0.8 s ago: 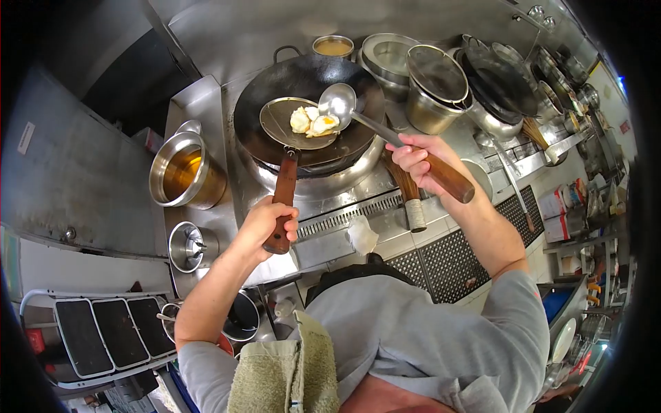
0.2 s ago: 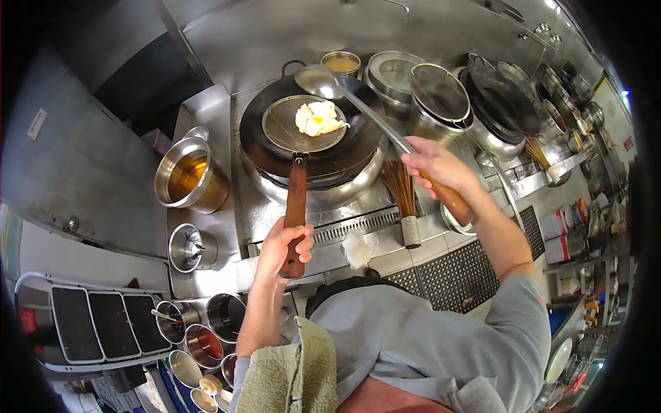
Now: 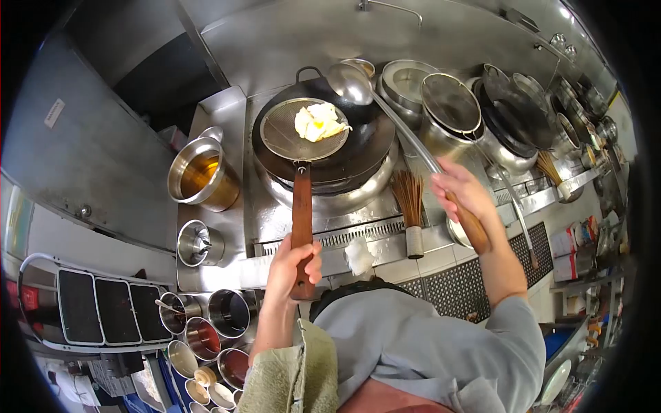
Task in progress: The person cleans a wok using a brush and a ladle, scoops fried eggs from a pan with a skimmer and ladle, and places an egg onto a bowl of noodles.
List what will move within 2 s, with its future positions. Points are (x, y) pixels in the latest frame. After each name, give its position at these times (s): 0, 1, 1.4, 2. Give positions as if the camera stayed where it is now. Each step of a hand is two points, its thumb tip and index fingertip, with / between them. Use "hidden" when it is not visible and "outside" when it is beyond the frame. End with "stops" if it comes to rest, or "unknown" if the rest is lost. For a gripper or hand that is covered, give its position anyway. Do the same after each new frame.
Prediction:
mesh skimmer with wooden handle: (303, 167) (304, 140) (253, 136) (296, 190)
steel ladle with wooden handle: (411, 137) (440, 181) (313, 293) (282, 275)
fried egg: (319, 122) (327, 99) (288, 97) (324, 149)
left hand: (309, 247)/(310, 236) (292, 211)/(298, 202) (231, 192)/(242, 186) (280, 244)/(281, 240)
right hand: (436, 176)/(425, 165) (446, 236)/(446, 208) (335, 339)/(335, 307) (283, 307)/(291, 289)

